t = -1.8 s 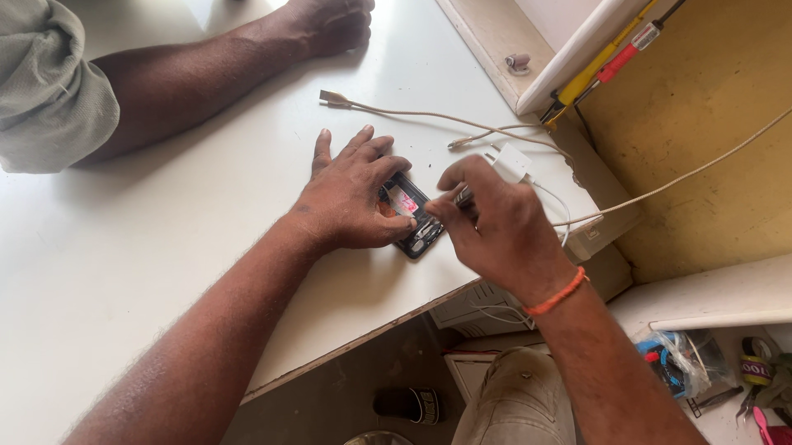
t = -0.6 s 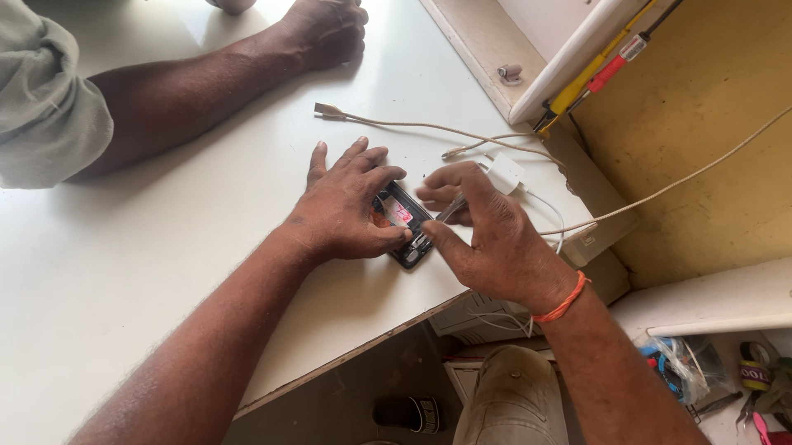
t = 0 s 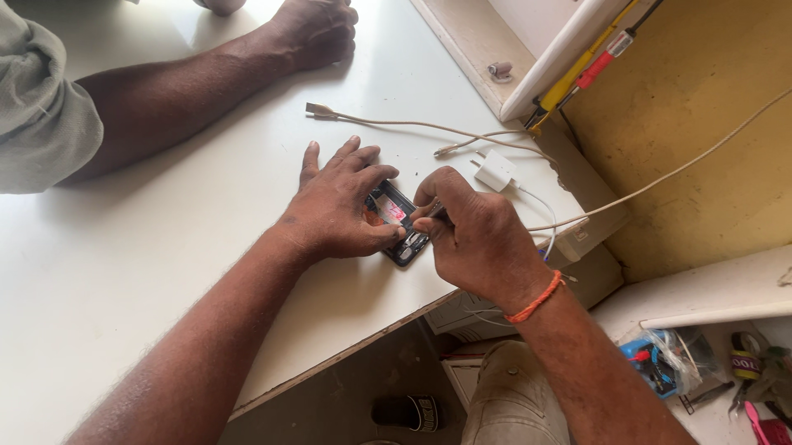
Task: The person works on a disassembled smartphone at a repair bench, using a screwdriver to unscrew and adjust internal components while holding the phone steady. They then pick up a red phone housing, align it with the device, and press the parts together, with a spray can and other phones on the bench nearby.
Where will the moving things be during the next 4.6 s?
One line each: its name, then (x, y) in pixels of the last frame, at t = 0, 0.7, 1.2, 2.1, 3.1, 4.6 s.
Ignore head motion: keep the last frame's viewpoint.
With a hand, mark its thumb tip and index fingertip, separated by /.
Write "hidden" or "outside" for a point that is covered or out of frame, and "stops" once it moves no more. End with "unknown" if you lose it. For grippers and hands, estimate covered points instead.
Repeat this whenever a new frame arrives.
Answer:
silver precision screwdriver: (433, 213) (476, 203) (543, 189) (488, 189) (441, 221) (444, 245)
left hand: (394, 241)/(391, 174) (395, 237)/(407, 189) (390, 237)/(424, 225) (394, 239)/(406, 228) (402, 238)/(413, 215) (402, 238)/(415, 220)
right hand: (419, 218)/(428, 200) (463, 205)/(479, 172) (541, 174)/(570, 143) (486, 204)/(499, 200) (435, 230)/(435, 220) (438, 249)/(426, 230)

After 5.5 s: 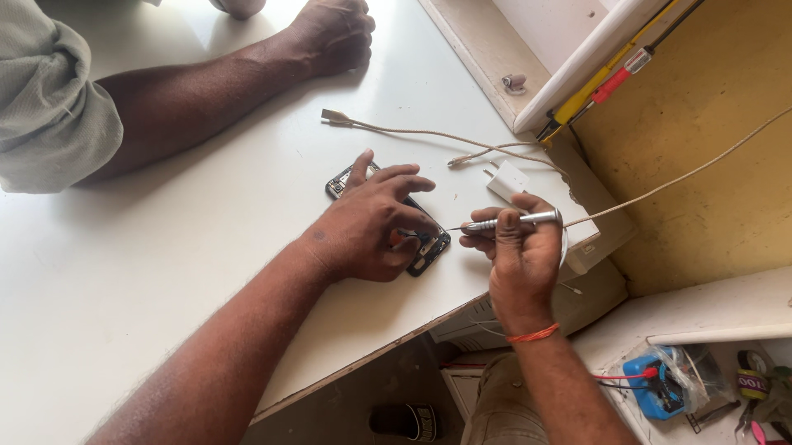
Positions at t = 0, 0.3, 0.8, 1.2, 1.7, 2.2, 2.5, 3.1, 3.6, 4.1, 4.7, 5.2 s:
silver precision screwdriver: (507, 222) (497, 233) (492, 234) (492, 232) (489, 232) (490, 231) (494, 230) (489, 233) (501, 229) (498, 231) (466, 266) (473, 250)
right hand: (510, 210)/(514, 197) (497, 226)/(511, 218) (489, 228)/(505, 221) (488, 227)/(503, 220) (481, 229)/(498, 222) (484, 227)/(501, 220) (489, 226)/(505, 220) (484, 228)/(500, 222) (497, 221)/(513, 216) (493, 224)/(509, 218) (463, 263)/(439, 240) (464, 249)/(450, 242)

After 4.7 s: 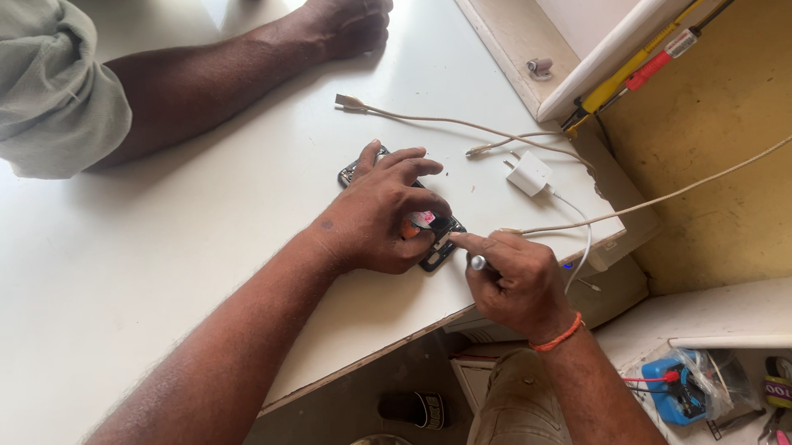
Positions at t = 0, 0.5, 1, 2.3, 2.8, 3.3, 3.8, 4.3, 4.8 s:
silver precision screwdriver: (481, 261) (490, 245) (491, 245) (523, 206) (510, 211) (505, 212) (493, 200) (481, 206) (483, 203)
left hand: (426, 242)/(441, 224) (426, 243)/(440, 227) (426, 243)/(438, 230) (421, 241)/(445, 243) (421, 241)/(435, 233) (422, 242)/(438, 232) (420, 240)/(436, 226) (422, 240)/(438, 223) (423, 240)/(439, 220)
right hand: (479, 258)/(454, 233) (480, 243)/(466, 235) (480, 245)/(461, 231) (517, 206)/(543, 184) (490, 215)/(559, 172) (487, 219)/(550, 175) (477, 209)/(515, 164) (464, 200)/(480, 182) (462, 201)/(480, 177)

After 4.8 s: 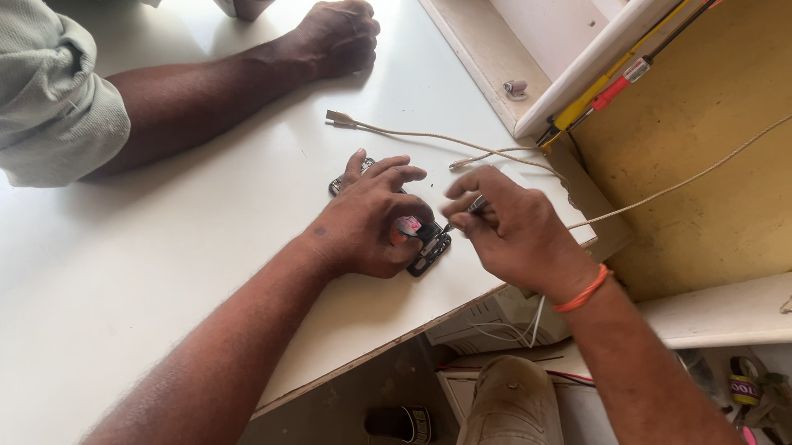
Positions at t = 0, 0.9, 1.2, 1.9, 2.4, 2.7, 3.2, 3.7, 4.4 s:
silver precision screwdriver: (465, 213) (464, 215) (469, 211) (460, 182) (465, 194) (469, 258) (472, 252) (474, 262) (474, 280)
left hand: (409, 249)/(424, 230) (407, 249)/(419, 237) (409, 248)/(419, 237) (408, 249)/(414, 231) (391, 202)/(393, 178) (414, 241)/(416, 203) stops
right hand: (446, 211)/(462, 189) (449, 221)/(468, 196) (462, 212)/(474, 186) (444, 191)/(448, 184) (448, 203)/(453, 199) (448, 259)/(449, 251) (449, 252)/(450, 243) (459, 259)/(446, 246) (459, 269)/(443, 248)

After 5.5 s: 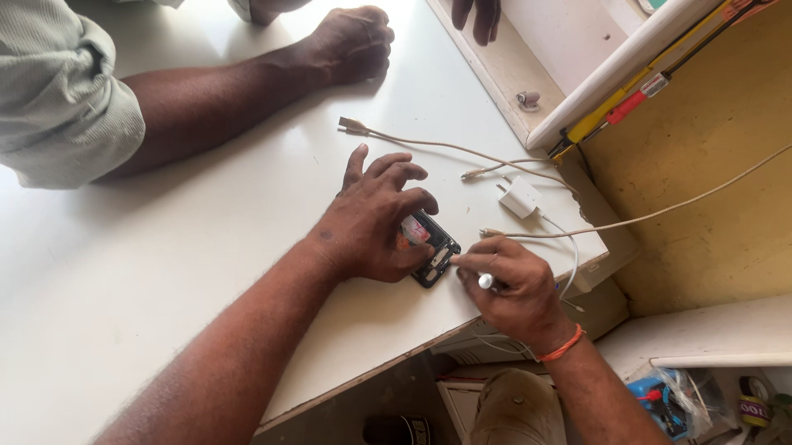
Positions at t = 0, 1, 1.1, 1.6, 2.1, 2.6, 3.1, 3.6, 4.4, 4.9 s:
silver precision screwdriver: (489, 282) (516, 226) (513, 227) (499, 239) (497, 240) stops
left hand: (420, 255)/(427, 214) (417, 260)/(420, 250) (419, 265)/(423, 252) (417, 266)/(421, 250) (416, 266)/(421, 251) (418, 266)/(421, 251) (408, 225)/(407, 205) (371, 190)/(378, 201) (376, 184)/(378, 202) (347, 150)/(356, 180)
right hand: (469, 269)/(460, 252) (523, 222)/(525, 200) (512, 231)/(548, 194) (482, 249)/(532, 202) (481, 249)/(528, 203) (478, 251)/(522, 205) (461, 241)/(502, 220) (475, 246)/(499, 223) (472, 248)/(495, 221) (470, 248)/(501, 207)

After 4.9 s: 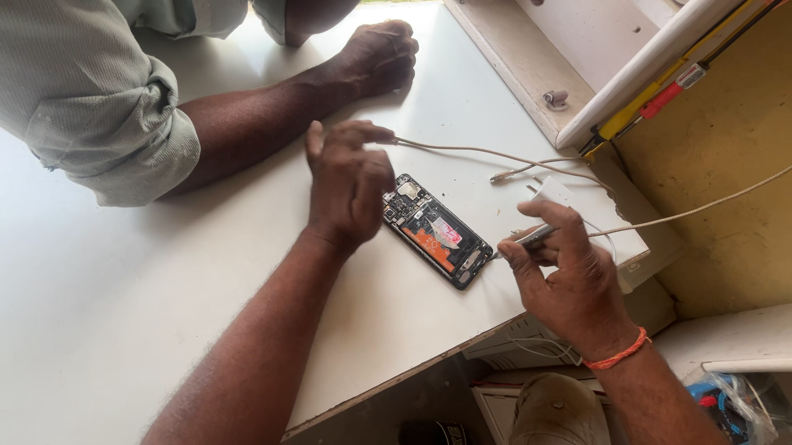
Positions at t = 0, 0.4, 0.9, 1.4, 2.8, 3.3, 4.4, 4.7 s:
silver precision screwdriver: (523, 242) (520, 242) (523, 243) (516, 246) (519, 239) (502, 242) (532, 215) (465, 197)
left hand: (377, 159)/(387, 187) (354, 133)/(358, 135) (396, 209)/(388, 156) (403, 198)/(390, 160) (449, 277)/(433, 265) (451, 284)/(442, 257) (395, 193)/(392, 185) (373, 178)/(379, 164)
right hand: (503, 249)/(533, 208) (499, 251)/(522, 210) (495, 249)/(528, 225) (492, 251)/(523, 231) (496, 242)/(511, 222) (491, 247)/(494, 225) (523, 209)/(540, 162) (465, 197)/(453, 185)

